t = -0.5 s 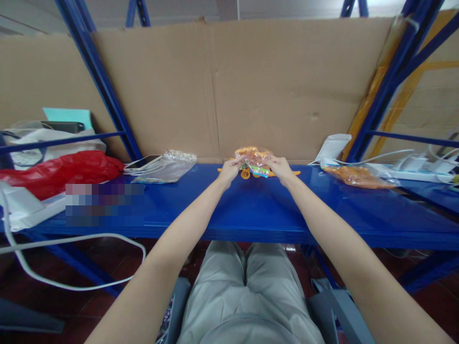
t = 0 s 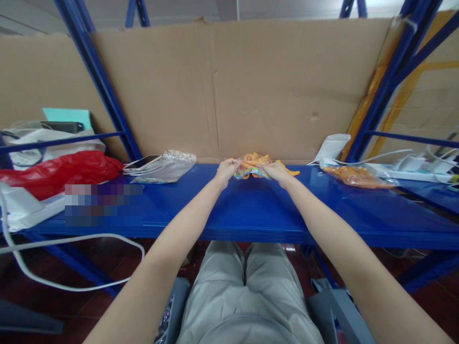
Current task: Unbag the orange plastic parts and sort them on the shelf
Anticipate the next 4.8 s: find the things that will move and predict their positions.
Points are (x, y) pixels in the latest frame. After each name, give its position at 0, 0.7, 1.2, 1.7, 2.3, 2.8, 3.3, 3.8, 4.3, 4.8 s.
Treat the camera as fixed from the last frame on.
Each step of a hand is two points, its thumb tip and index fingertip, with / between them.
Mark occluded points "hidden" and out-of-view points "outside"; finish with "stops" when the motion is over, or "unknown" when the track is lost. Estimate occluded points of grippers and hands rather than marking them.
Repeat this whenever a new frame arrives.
clear plastic bag with colorful header: (252, 167) (257, 164) (257, 164) (254, 169) (259, 164) (250, 177) (254, 148) (250, 136) (252, 138) (253, 167)
bunch of orange plastic parts: (254, 161) (257, 159) (257, 157) (256, 160) (257, 158) (252, 163) (258, 170) stops
left hand: (243, 162)/(241, 165) (248, 168)/(251, 155) (245, 168)/(253, 157) (242, 154)/(238, 145) (247, 166)/(250, 148) (243, 175)/(245, 177) unknown
right hand: (256, 164)/(258, 167) (262, 156)/(262, 158) (258, 153)/(258, 160) (255, 154)/(258, 164) (257, 160)/(256, 166) (255, 169)/(255, 175) (265, 138)/(263, 139) (267, 124)/(265, 125) (267, 135)/(268, 138) (265, 156)/(265, 159)

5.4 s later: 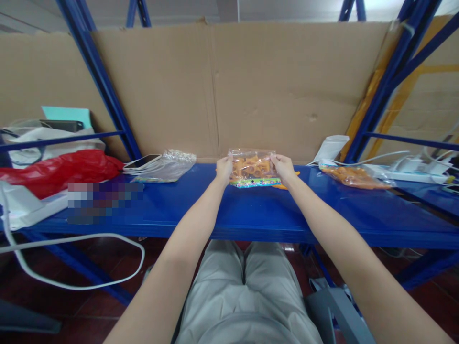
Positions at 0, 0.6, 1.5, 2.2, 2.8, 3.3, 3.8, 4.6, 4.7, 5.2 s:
clear plastic bag with colorful header: (253, 168) (254, 165) (260, 166) (262, 168) (260, 168) (260, 168) (255, 172) (255, 176) (256, 176) (260, 176)
left hand: (233, 152)/(236, 160) (230, 145)/(233, 160) (243, 159)/(240, 158) (245, 162)/(243, 148) (242, 160)/(242, 153) (234, 155)/(235, 155) unknown
right hand: (265, 150)/(271, 162) (267, 147)/(268, 152) (281, 151)/(277, 154) (281, 153)/(279, 156) (279, 149)/(276, 154) (278, 146)/(277, 154) (270, 152)/(270, 157) (268, 152)/(269, 157) (270, 151)/(271, 158) (277, 153)/(277, 157)

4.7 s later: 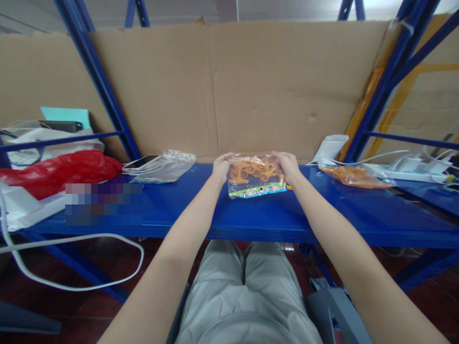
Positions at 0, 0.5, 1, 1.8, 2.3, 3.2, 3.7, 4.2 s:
clear plastic bag with colorful header: (255, 176) (259, 176) (259, 177) (264, 173) (264, 167) (250, 154) (265, 141) (267, 142)
left hand: (234, 163)/(233, 152) (238, 163)/(236, 148) (238, 159)/(233, 148) (242, 159)/(243, 153) (243, 157)/(245, 157) (227, 153)/(230, 155) (239, 155)/(242, 163) (239, 156)/(238, 165)
right hand: (269, 151)/(270, 157) (276, 153)/(276, 156) (277, 153)/(279, 154) (277, 147)/(275, 148) (284, 141)/(281, 143) (264, 158)/(264, 160) (283, 146)/(278, 151) (285, 145)/(283, 153)

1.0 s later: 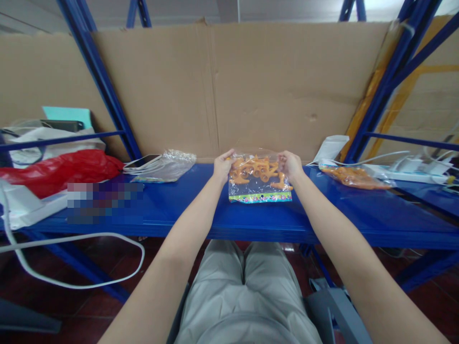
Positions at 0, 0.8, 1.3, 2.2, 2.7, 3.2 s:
clear plastic bag with colorful header: (259, 177) (264, 173) (265, 167) (250, 154) (266, 142) (268, 143)
left hand: (238, 159)/(233, 148) (243, 159)/(243, 154) (244, 157)/(245, 157) (228, 153)/(231, 155) (240, 155)/(243, 164) (240, 156)/(238, 165)
right hand: (278, 154)/(279, 155) (277, 148)/(275, 148) (285, 141)/(282, 143) (265, 158)/(265, 160) (283, 146)/(279, 151) (286, 146)/(283, 153)

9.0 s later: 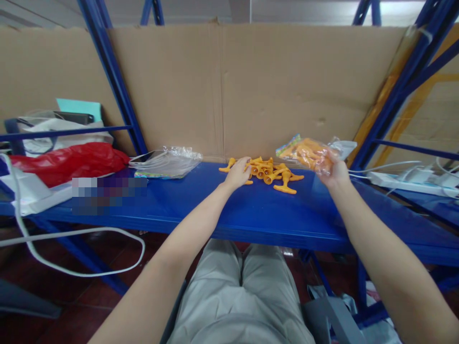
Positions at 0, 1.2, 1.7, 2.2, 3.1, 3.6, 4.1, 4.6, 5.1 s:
clear plastic bag with colorful header: hidden (258, 181) (255, 184) (252, 182) (253, 182) (255, 180) (257, 184) (254, 185) (249, 177)
left hand: (248, 165)/(253, 159) (251, 168)/(249, 158) (250, 169)/(249, 172) (245, 168)/(243, 166) stops

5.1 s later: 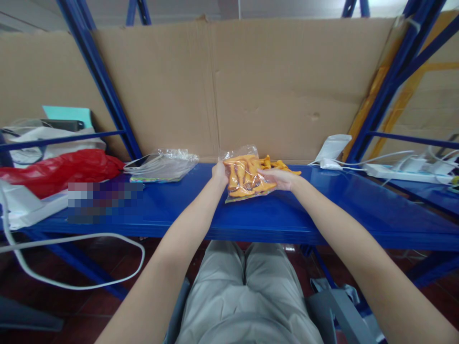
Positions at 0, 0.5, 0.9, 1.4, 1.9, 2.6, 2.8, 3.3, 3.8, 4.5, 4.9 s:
clear plastic bag with colorful header: (246, 176) (250, 165) (257, 156) (251, 160) (250, 162) (252, 164) (256, 163) (257, 147) (258, 143) (263, 123) (262, 110)
bunch of orange plastic parts: (247, 178) (250, 167) (257, 157) (251, 159) (250, 161) (252, 165) (256, 163) (257, 153) (256, 151) (257, 162) (257, 159)
left hand: (226, 161)/(229, 158) (242, 157)/(249, 155) (246, 154)/(251, 153) (243, 160)/(236, 150) (240, 162)/(232, 150) (249, 165)/(248, 170) (248, 161)/(250, 166) (250, 138)/(253, 139) (250, 132)/(252, 130) (246, 110)/(250, 112) (239, 100)/(246, 101)
right hand: (254, 170)/(251, 173) (262, 163)/(261, 164) (268, 158)/(268, 156) (266, 159)/(262, 156) (260, 164)/(257, 164) (264, 162)/(265, 166) (267, 155)/(268, 156) (271, 125)/(267, 126) (269, 116)/(268, 119) (242, 162)/(239, 175) (243, 157)/(236, 167)

